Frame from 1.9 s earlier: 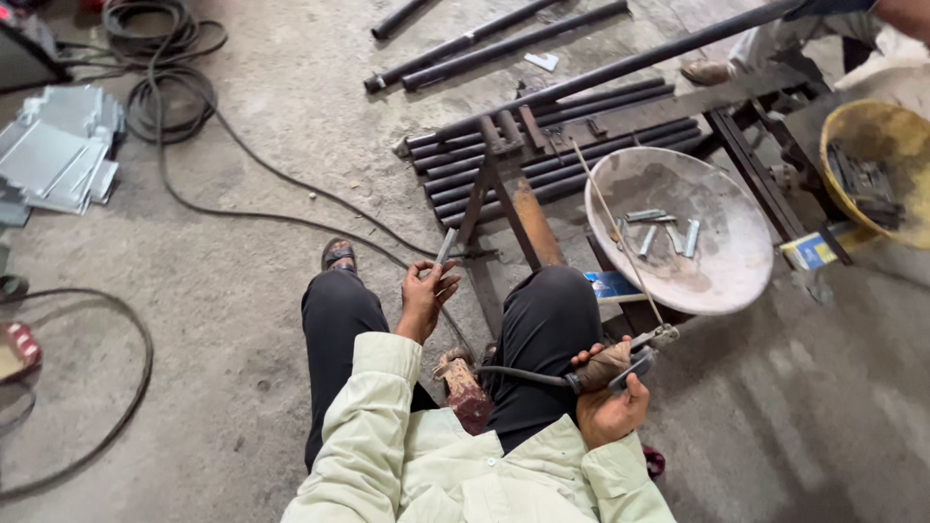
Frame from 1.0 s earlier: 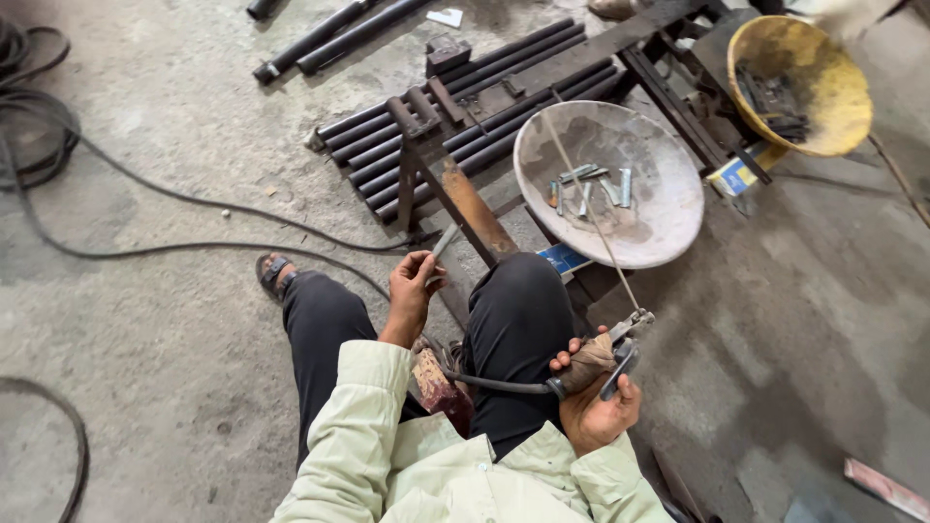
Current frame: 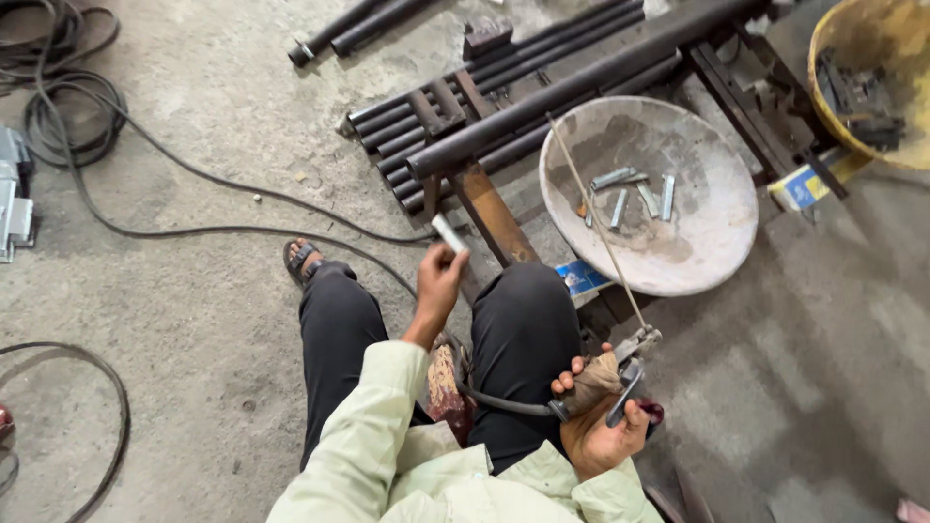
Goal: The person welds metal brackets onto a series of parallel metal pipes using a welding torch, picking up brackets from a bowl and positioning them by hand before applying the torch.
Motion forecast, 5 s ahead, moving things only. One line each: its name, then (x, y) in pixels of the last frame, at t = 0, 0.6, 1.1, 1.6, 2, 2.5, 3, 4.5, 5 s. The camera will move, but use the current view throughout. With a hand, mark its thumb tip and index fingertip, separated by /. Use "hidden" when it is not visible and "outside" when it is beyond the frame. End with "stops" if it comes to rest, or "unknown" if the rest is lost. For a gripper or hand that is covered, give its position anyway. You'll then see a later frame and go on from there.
small silver metal bracket: (449, 234) (575, 191) (433, 190) (414, 193) (418, 196) stops
welding electrode holder with rod: (603, 379) (602, 394) (590, 392) (559, 242) (516, 226) (512, 218) (552, 297) (524, 295) (524, 286)
shallow white bowl of brackets: (648, 196) (657, 214) (643, 222) stops
left hand: (467, 252)/(463, 253) (579, 212)/(571, 205) (443, 209)/(449, 211) (421, 206)/(431, 210) (425, 212)/(434, 216) stops
right hand: (636, 404)/(605, 346) (629, 417)/(601, 362) (608, 419)/(599, 359) (509, 264)/(587, 243) (469, 244)/(536, 206) (469, 238)/(536, 203) (519, 316)/(592, 287) (485, 333)/(553, 282) (485, 323)/(554, 277)

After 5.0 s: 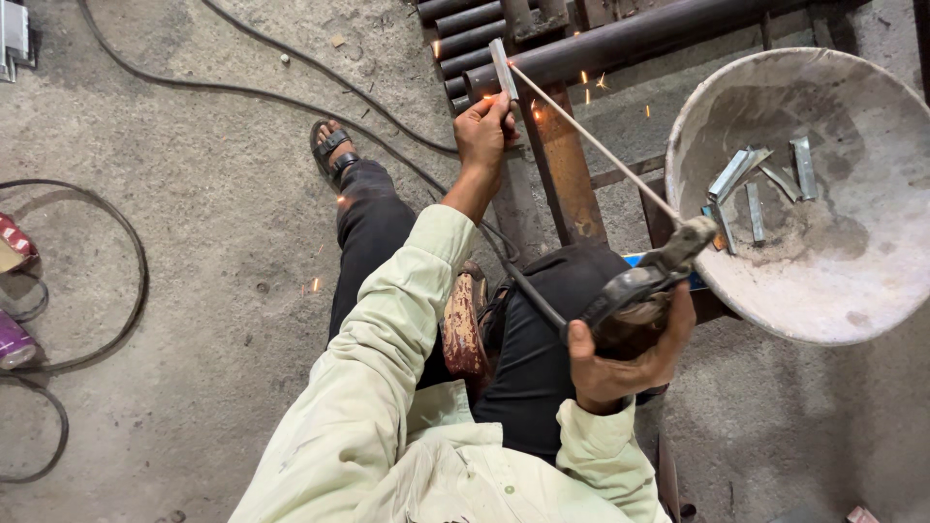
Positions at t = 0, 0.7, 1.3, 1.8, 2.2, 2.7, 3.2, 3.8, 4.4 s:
welding electrode holder with rod: (644, 291) (661, 316) (638, 293) (627, 294) (632, 295) (633, 289) (633, 288) (632, 291) (649, 305)
right hand: (580, 324)/(687, 287) (600, 335)/(716, 314) (567, 320)/(680, 292) (563, 318)/(668, 285) (564, 323)/(674, 289) (566, 322)/(674, 286) (566, 322)/(673, 283) (566, 317)/(680, 287) (589, 331)/(703, 301)

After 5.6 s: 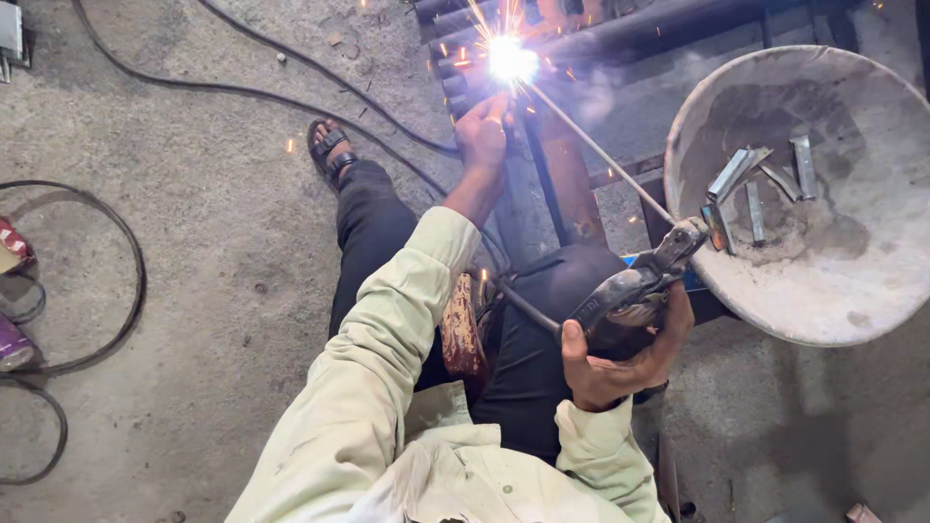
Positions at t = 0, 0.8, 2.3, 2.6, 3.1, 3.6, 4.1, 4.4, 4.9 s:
small silver metal bracket: (503, 70) (506, 67) (507, 80) (532, 96) stops
welding electrode holder with rod: (635, 291) (623, 298) (619, 299) (621, 298) (665, 300) (657, 294) (669, 259) (674, 243) (554, 276)
left hand: (503, 97)/(514, 105) (504, 89)/(517, 101) (503, 100)/(513, 111) (484, 102)/(497, 131) (388, 78)/(414, 82) (393, 71)/(413, 76) (458, 187)/(452, 165) (454, 180)/(444, 156) (380, 213)/(364, 191)
right hand: (571, 319)/(680, 284) (565, 323)/(670, 290) (564, 328)/(660, 298) (565, 329)/(660, 298) (618, 320)/(710, 289) (595, 305)/(704, 303) (628, 260)/(715, 251) (652, 246)/(691, 230) (529, 295)/(588, 262)

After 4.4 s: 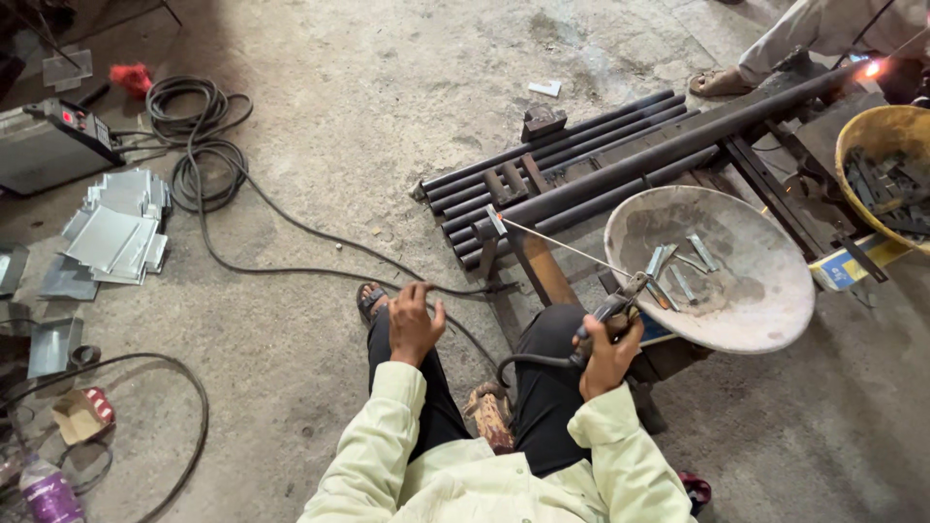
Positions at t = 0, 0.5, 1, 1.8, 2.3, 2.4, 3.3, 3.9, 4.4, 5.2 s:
welding electrode holder with rod: (607, 315) (515, 339) (597, 344) (569, 318) (583, 317) (576, 313) (603, 336) (578, 332) stops
left hand: (441, 301)/(433, 285) (387, 335)/(375, 319) (397, 313)/(387, 294) (424, 323)/(418, 288) (422, 314)/(413, 281) stops
right hand: (590, 318)/(618, 306) (503, 364)/(533, 318) (592, 342)/(604, 328) (535, 341)/(589, 301) (553, 337)/(607, 297) (546, 335)/(599, 294) (573, 347)/(632, 324) (544, 353)/(601, 316) stops

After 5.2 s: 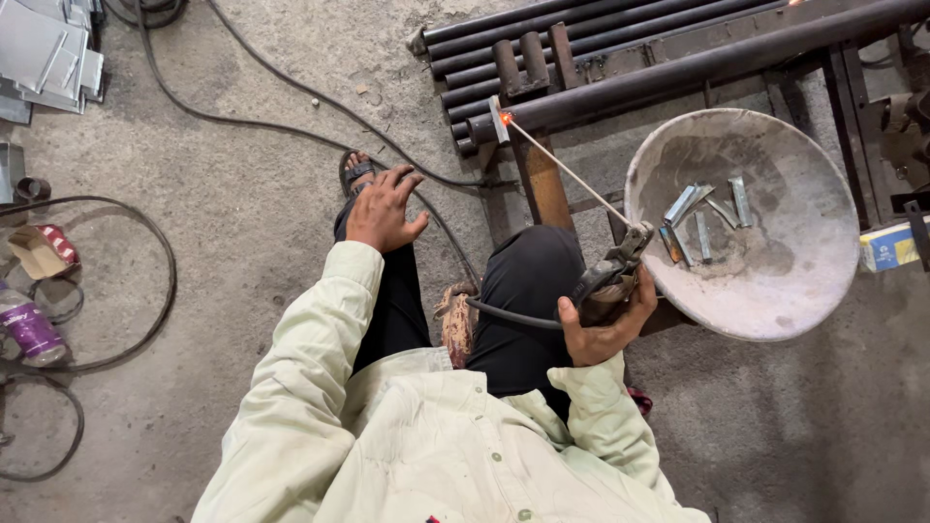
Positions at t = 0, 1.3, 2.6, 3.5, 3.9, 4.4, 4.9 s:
welding electrode holder with rod: (612, 280) (617, 280) (499, 290) (566, 286) (556, 302) (508, 303) (505, 297)
left hand: (423, 216)/(419, 177) (430, 214)/(423, 176) (435, 221)/(427, 183) (436, 220)/(428, 183) (435, 219)/(425, 196) stops
right hand: (566, 298)/(643, 268) (566, 302)/(644, 271) (476, 314)/(504, 284) (530, 303)/(589, 274) (509, 316)/(564, 299) (494, 322)/(517, 303) (493, 314)/(511, 293)

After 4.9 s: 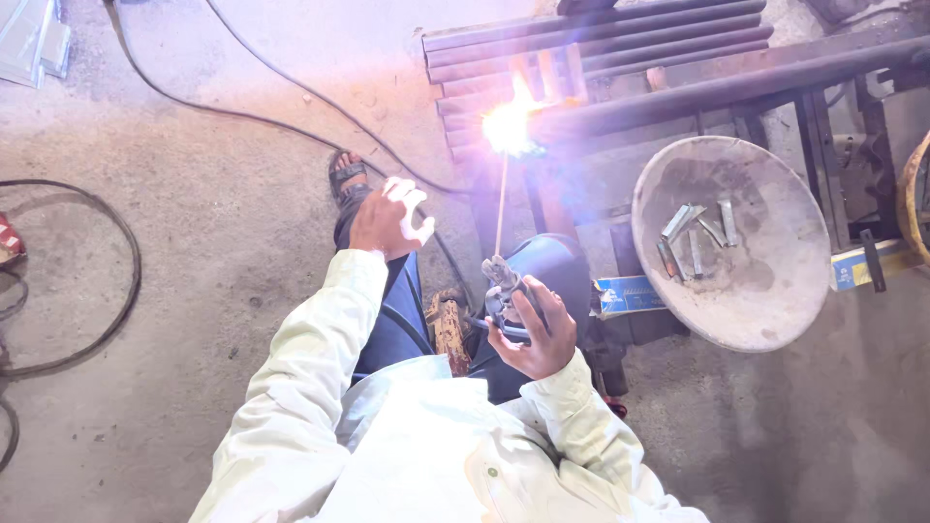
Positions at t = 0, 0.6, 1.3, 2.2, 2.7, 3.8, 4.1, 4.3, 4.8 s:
welding electrode holder with rod: (507, 299) (510, 300) (509, 300) (592, 304) (513, 309) stops
right hand: (492, 317)/(517, 295) (490, 319)/(521, 296) (491, 319)/(517, 297) (586, 298)/(622, 283) (490, 324)/(530, 306) (488, 319)/(523, 295) (485, 324)/(523, 307) stops

